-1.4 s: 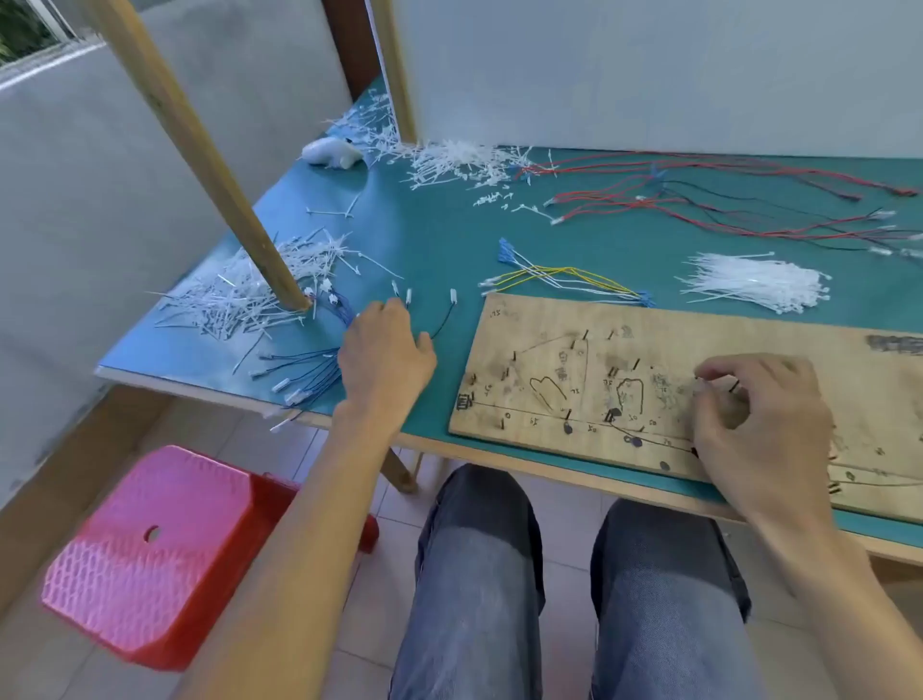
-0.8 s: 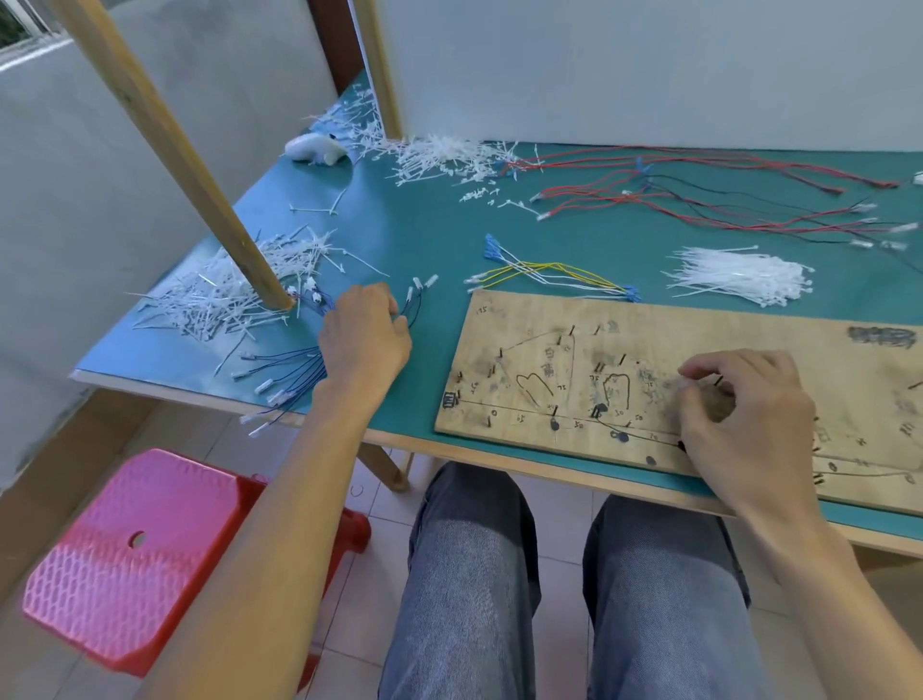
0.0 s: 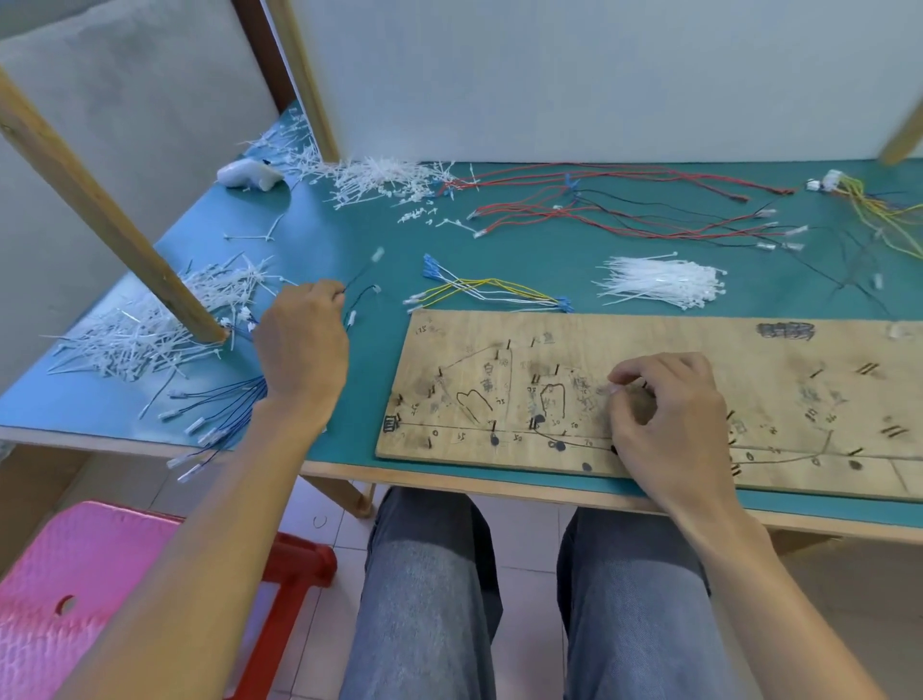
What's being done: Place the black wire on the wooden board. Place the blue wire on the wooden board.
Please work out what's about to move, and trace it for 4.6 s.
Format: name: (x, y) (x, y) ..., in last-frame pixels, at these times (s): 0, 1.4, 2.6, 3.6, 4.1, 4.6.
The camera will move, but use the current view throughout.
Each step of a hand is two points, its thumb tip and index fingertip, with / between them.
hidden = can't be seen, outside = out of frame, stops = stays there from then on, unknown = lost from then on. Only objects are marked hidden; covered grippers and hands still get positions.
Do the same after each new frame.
short black wire with white terminals: (358, 276) (540, 414) (531, 451) (529, 442) (525, 452) (525, 452)
blue wire with white connector: hidden hidden (255, 347) (184, 239) (502, 392) (474, 417)
left hand: (332, 293)/(334, 293) (541, 433)/(540, 467) (272, 342)/(265, 345) (166, 257)/(178, 278) (481, 412)/(489, 403) (447, 422)/(467, 437)
right hand: (619, 392)/(613, 384) (531, 364)/(531, 340) (517, 389)/(517, 359) (531, 358)/(534, 349) (523, 304)/(495, 321) (510, 369)/(491, 342)

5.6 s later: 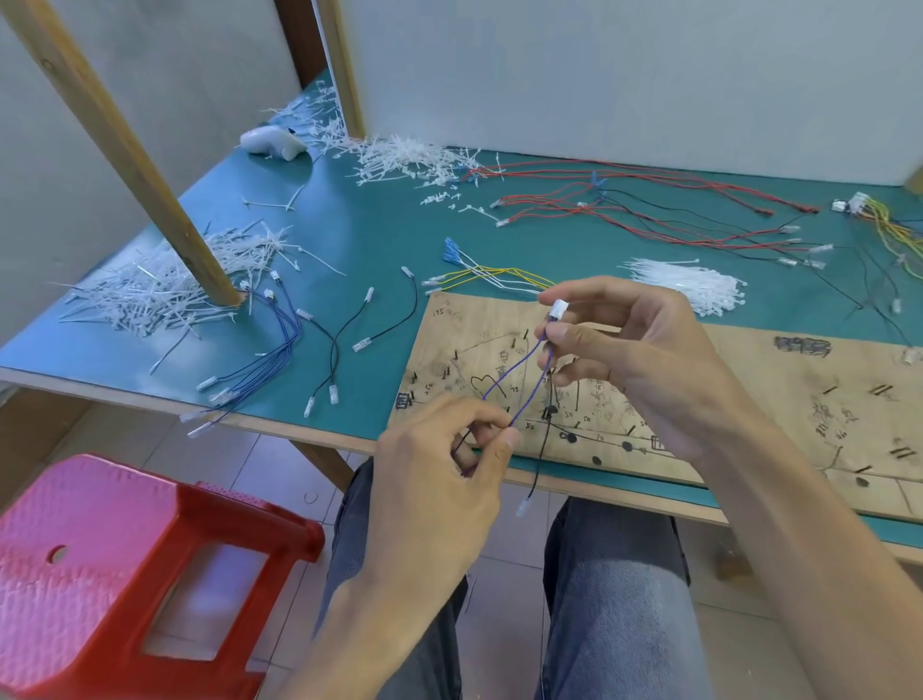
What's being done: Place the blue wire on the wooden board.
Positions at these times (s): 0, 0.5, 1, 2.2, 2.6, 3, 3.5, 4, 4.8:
blue wire with white connector: (508, 401) (512, 389) (524, 408) (484, 400) (483, 400) (482, 406) (494, 412) (514, 412) (513, 410)
left hand: (515, 434)/(514, 431) (498, 403)/(502, 391) (517, 440)/(517, 452) (443, 351)/(446, 356) (442, 354)/(445, 362) (441, 361)/(444, 367) (446, 360)/(469, 347) (496, 395)/(500, 396) (542, 229)/(537, 236)
right hand: (551, 333)/(545, 307) (532, 315)/(529, 302) (525, 319)/(517, 319) (500, 409)/(496, 408) (496, 407)/(492, 405) (498, 413)/(490, 409) (504, 410)/(492, 404) (594, 359)/(591, 345) (617, 347)/(609, 338)

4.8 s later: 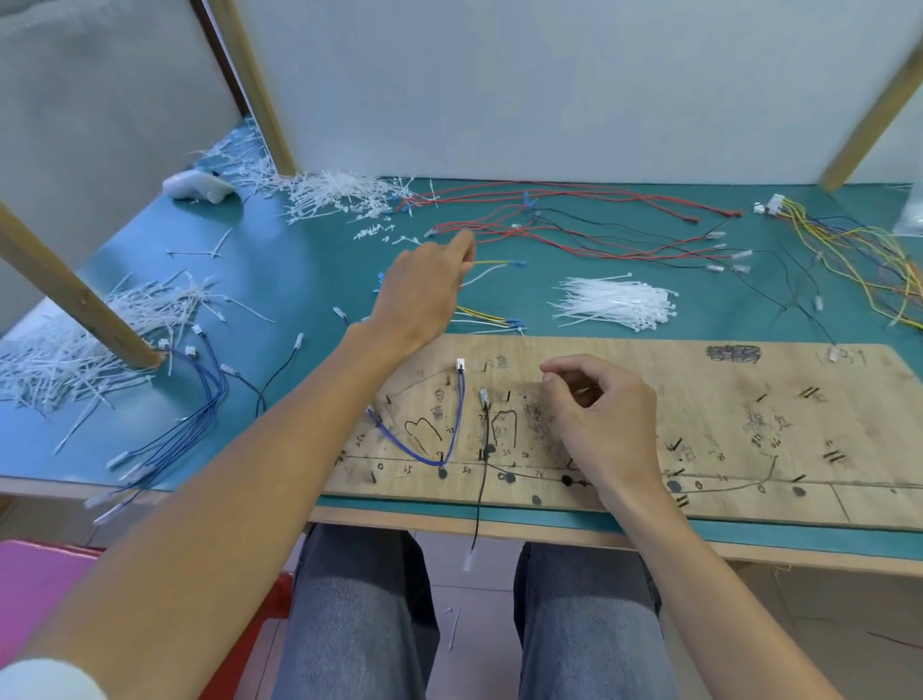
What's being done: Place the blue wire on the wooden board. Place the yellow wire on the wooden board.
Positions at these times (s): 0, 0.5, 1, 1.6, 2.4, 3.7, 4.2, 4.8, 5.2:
yellow and white wire with blue terminals: (473, 274) (510, 221) (425, 388) (427, 427) (420, 456) (448, 466) (463, 469) stops
left hand: (465, 260)/(462, 268) (487, 211)/(479, 216) (415, 389)/(409, 402) (416, 434)/(410, 437) (426, 463)/(419, 487) (418, 491)/(432, 465) (410, 514)/(448, 462) (416, 512)/(476, 466) (425, 510)/(482, 468)
right hand: (549, 376)/(539, 368) (559, 326)/(550, 325) (469, 346)/(467, 355) (442, 360)/(445, 352) (429, 451)/(409, 435) (470, 497)/(459, 479) (492, 473)/(493, 466) (481, 428)/(500, 429) (474, 414)/(482, 392)

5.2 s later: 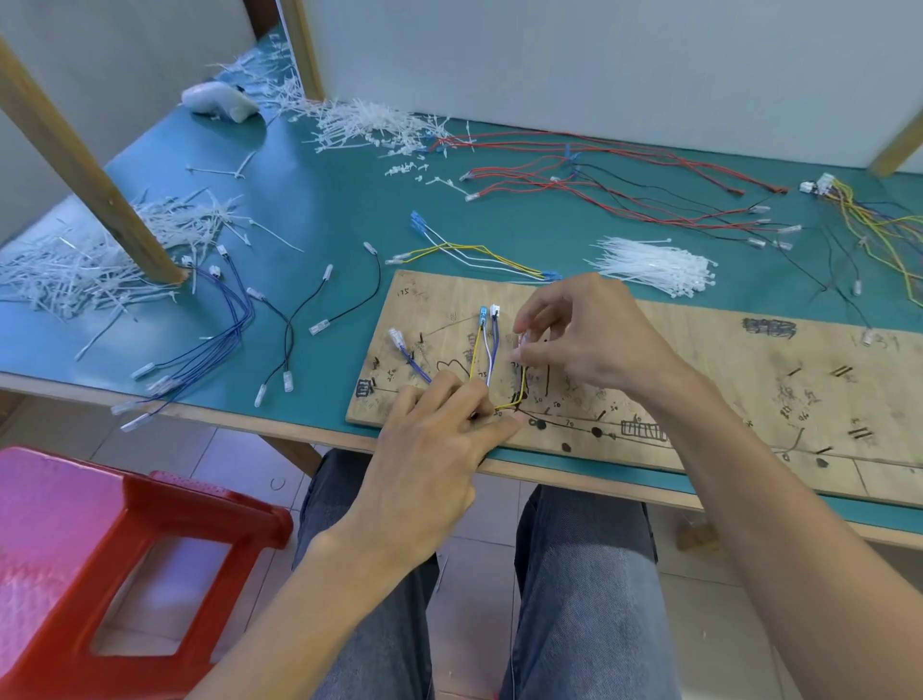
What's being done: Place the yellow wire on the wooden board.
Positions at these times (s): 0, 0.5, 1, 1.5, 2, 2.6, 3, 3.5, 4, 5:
yellow and white wire with blue terminals: (499, 407) (474, 374) (474, 371) (474, 375) (480, 405) (461, 397) (459, 394) (461, 394) (468, 393) (476, 402)
left hand: (454, 448)/(514, 412) (442, 460)/(502, 394) (443, 454)/(495, 414) (445, 456)/(495, 412) (454, 428)/(440, 422) (405, 370)/(399, 376) (411, 343)/(416, 343) (401, 348)/(414, 351) (421, 339)/(450, 326) (440, 336)/(474, 335)
right hand: (509, 360)/(520, 338) (513, 335)/(515, 333) (509, 339)/(513, 338) (524, 423)/(525, 399) (495, 419)/(513, 381) (466, 399)/(466, 400) (465, 398)/(465, 398) (466, 397)/(466, 392) (460, 403)/(465, 393) (609, 258)/(607, 295)

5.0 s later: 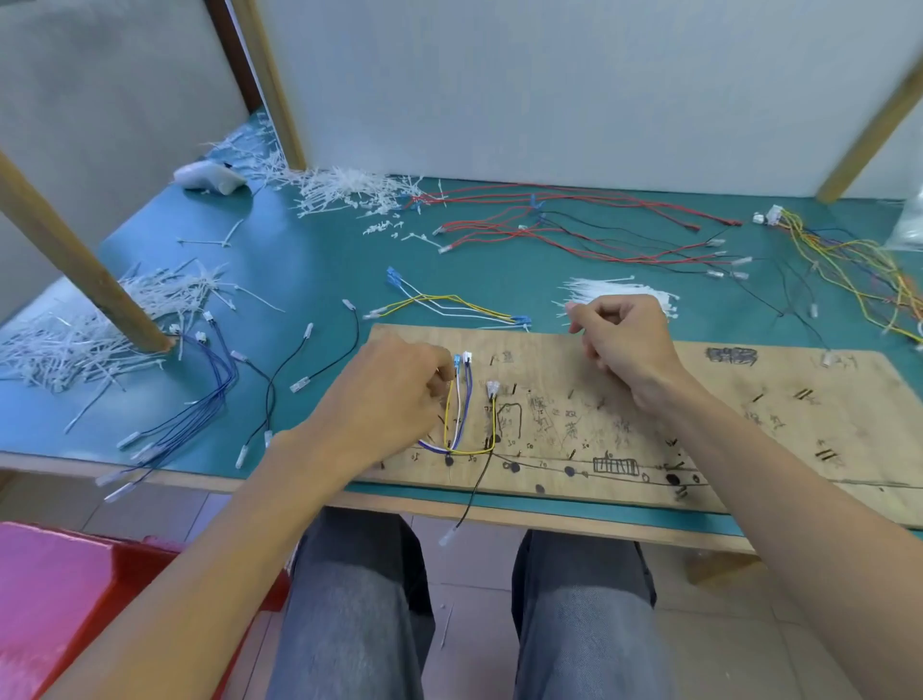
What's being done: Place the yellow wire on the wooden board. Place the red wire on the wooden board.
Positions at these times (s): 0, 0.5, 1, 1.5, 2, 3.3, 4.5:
long red wire: (565, 198) (565, 198) (565, 198) (569, 187) (602, 107) (610, 155) (493, 459)
left hand: (413, 386)/(446, 382) (457, 256)/(464, 255) (458, 216)/(465, 215) (469, 200)/(472, 198) (535, 73)/(531, 82) (399, 233)/(394, 251) (341, 409)/(353, 407)
right hand: (570, 301)/(572, 335) (563, 312)/(575, 344) (574, 307)/(584, 339) (575, 305)/(581, 337) (579, 300)/(583, 332) (781, 209)/(760, 206) (456, 439)/(454, 447)

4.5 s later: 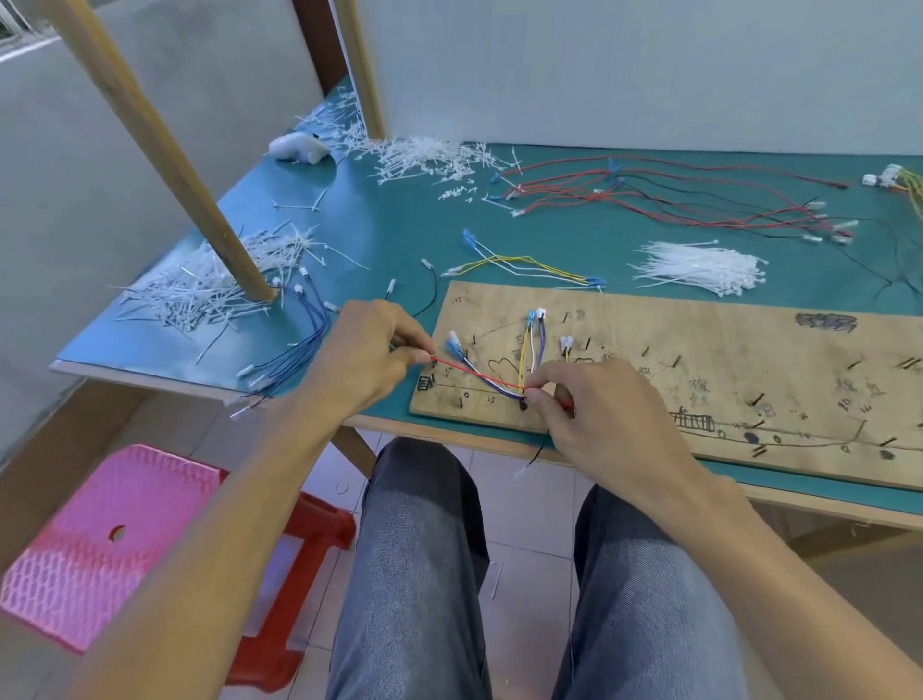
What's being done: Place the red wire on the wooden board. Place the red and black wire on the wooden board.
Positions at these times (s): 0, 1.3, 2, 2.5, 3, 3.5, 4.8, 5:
long red wire: (565, 407) (663, 407) (693, 414) (681, 414) (684, 419) (689, 412) stops
red and black wire with blue terminal: (613, 173) (613, 173) (613, 173) (613, 173) (613, 173) (613, 173) (656, 75) (710, 28)
left hand: (424, 355)/(435, 353) (506, 448)/(527, 406) (506, 441)/(527, 404) (508, 468)/(546, 406) (555, 468)/(578, 417) (566, 390)/(581, 388) (613, 110)/(612, 116) (660, 72)/(652, 87)
right hand: (533, 384)/(530, 392) (710, 408)/(697, 400) (769, 418)/(743, 405) (790, 451)/(743, 388) (794, 498)/(739, 431) (726, 345)/(700, 343) (696, 285)/(693, 296) (714, 262)/(702, 272)

